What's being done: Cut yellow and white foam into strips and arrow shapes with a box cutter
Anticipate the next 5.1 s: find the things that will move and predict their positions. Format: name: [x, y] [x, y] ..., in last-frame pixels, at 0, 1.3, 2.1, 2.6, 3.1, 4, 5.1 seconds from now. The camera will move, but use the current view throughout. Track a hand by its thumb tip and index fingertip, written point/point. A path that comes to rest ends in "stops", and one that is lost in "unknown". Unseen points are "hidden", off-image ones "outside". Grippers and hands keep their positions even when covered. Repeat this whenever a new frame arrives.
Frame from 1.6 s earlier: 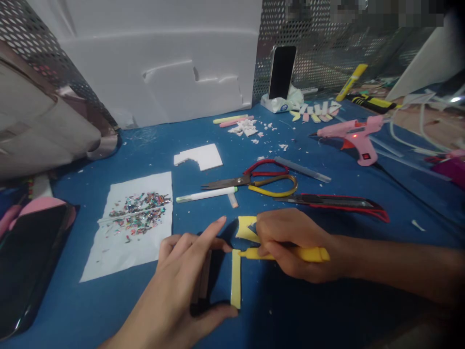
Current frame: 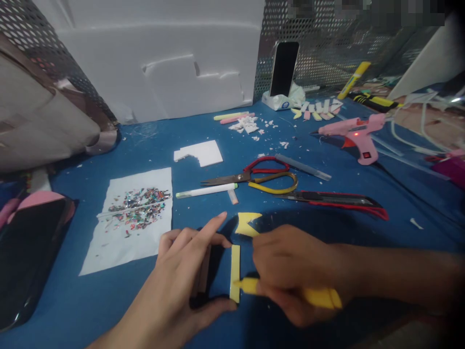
yellow highlighter pen: [288, 292] [294, 308] [284, 245] [290, 274] [290, 264] [288, 267] [288, 298]
right hand: [266, 287]/[289, 297] [273, 299]/[295, 311] [267, 249]/[288, 259] [272, 261]/[293, 270] [271, 253]/[292, 262] [270, 258]/[288, 266] [269, 303]/[294, 304]

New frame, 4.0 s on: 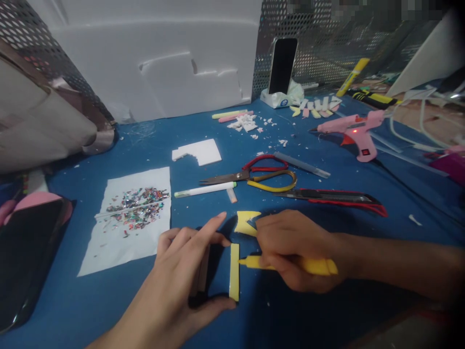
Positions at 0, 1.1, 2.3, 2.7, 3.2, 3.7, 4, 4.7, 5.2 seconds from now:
yellow highlighter pen: [288, 265] [288, 295] [286, 288] [283, 286] [285, 285] [285, 283] [287, 288] [286, 281] [280, 277]
right hand: [269, 256]/[288, 264] [268, 300]/[294, 301] [266, 301]/[282, 299] [264, 300]/[274, 297] [263, 303]/[273, 295] [262, 300]/[273, 294] [266, 305]/[277, 300] [262, 294]/[273, 289] [262, 298]/[267, 289]

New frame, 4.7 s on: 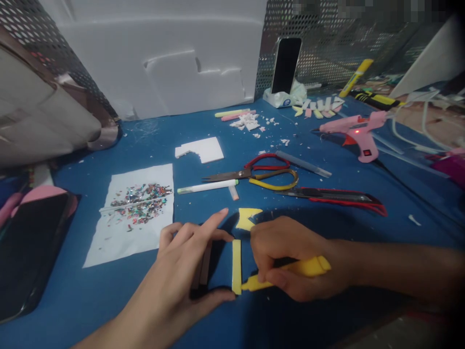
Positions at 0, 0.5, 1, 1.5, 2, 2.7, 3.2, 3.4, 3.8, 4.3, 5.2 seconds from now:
yellow highlighter pen: [286, 274] [280, 270] [287, 279] [278, 267] [278, 264] [277, 263] [306, 275] [311, 275] [313, 280] [315, 281] [294, 262]
yellow foam strip: [237, 267] [237, 267] [237, 266] [237, 266] [237, 266] [237, 266] [254, 279] [254, 279] [254, 279] [260, 282] [253, 275]
left hand: [227, 281]/[225, 213] [225, 278]/[225, 215] [225, 278]/[225, 215] [226, 277]/[225, 214] [224, 278]/[224, 214] [224, 276]/[225, 214] [222, 273]/[225, 215] [239, 301]/[232, 222] [255, 310]/[244, 223] [266, 324]/[250, 226] [247, 285]/[236, 219]
right hand: [264, 286]/[273, 283] [264, 290]/[268, 282] [268, 302]/[271, 290] [265, 285]/[267, 282] [265, 280]/[269, 278] [262, 276]/[266, 274] [281, 275]/[298, 283] [285, 274]/[304, 284] [289, 279]/[308, 286] [287, 275]/[307, 285] [276, 276]/[279, 273]

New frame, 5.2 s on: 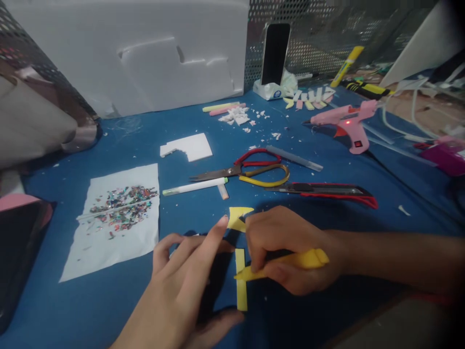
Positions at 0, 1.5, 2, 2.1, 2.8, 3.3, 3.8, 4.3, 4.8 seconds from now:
yellow highlighter pen: [282, 266] [283, 270] [280, 264] [291, 274] [279, 263] [281, 264] [277, 260] [283, 260] [282, 256]
left hand: [235, 291]/[221, 222] [238, 295]/[225, 226] [234, 290]/[224, 226] [234, 291]/[224, 226] [232, 289]/[223, 226] [227, 290]/[225, 226] [229, 287]/[224, 226] [226, 287]/[223, 226] [224, 287]/[223, 225]
right hand: [262, 284]/[267, 277] [261, 275]/[281, 277] [259, 269]/[274, 278] [260, 275]/[277, 280] [260, 272]/[281, 272] [259, 274]/[274, 274] [263, 271]/[277, 272] [261, 258]/[284, 267] [260, 257]/[280, 264]

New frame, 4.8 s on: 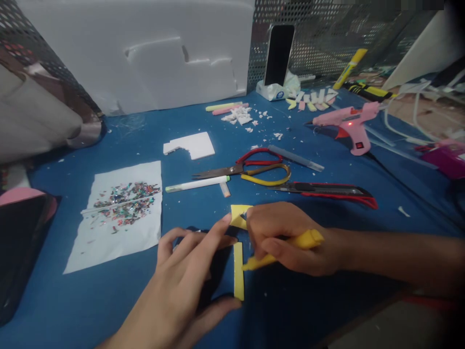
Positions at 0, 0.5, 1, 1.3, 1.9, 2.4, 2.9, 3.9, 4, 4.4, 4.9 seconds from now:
yellow highlighter pen: [283, 251] [285, 252] [284, 251] [286, 249] [278, 245] [282, 249] [282, 246] [282, 236] [285, 242] [282, 235] [298, 229]
yellow foam strip: [238, 271] [239, 272] [238, 272] [238, 272] [239, 272] [239, 271] [238, 272] [239, 271] [239, 271] [238, 271] [229, 261]
left hand: [225, 282]/[225, 221] [226, 283]/[226, 221] [227, 283]/[226, 221] [226, 283]/[226, 222] [226, 283]/[226, 221] [226, 281]/[227, 222] [227, 281]/[227, 221] [226, 281]/[226, 222] [225, 280]/[227, 222] [226, 283]/[227, 222] [227, 273]/[215, 209]
right hand: [262, 250]/[282, 259] [260, 245]/[283, 257] [258, 243]/[280, 256] [262, 239]/[280, 256] [260, 240]/[282, 254] [261, 243]/[282, 254] [258, 236]/[281, 250] [264, 224]/[277, 247] [264, 225]/[278, 248] [262, 221]/[273, 244] [286, 206]/[284, 238]

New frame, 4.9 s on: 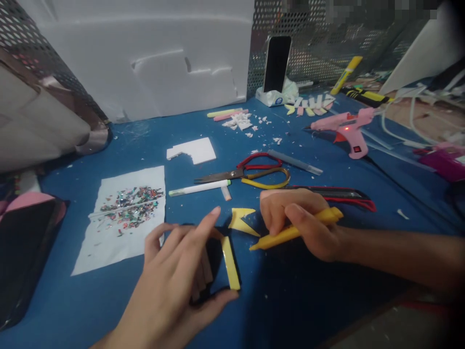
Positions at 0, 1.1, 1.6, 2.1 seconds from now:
yellow foam strip: [230, 263] [220, 253] [230, 248] [230, 248]
left hand: [228, 275]/[216, 212] [220, 279]/[213, 216] [221, 286]/[222, 224] [218, 274]/[222, 221]
right hand: [283, 209]/[283, 240] [277, 216]/[279, 242] stops

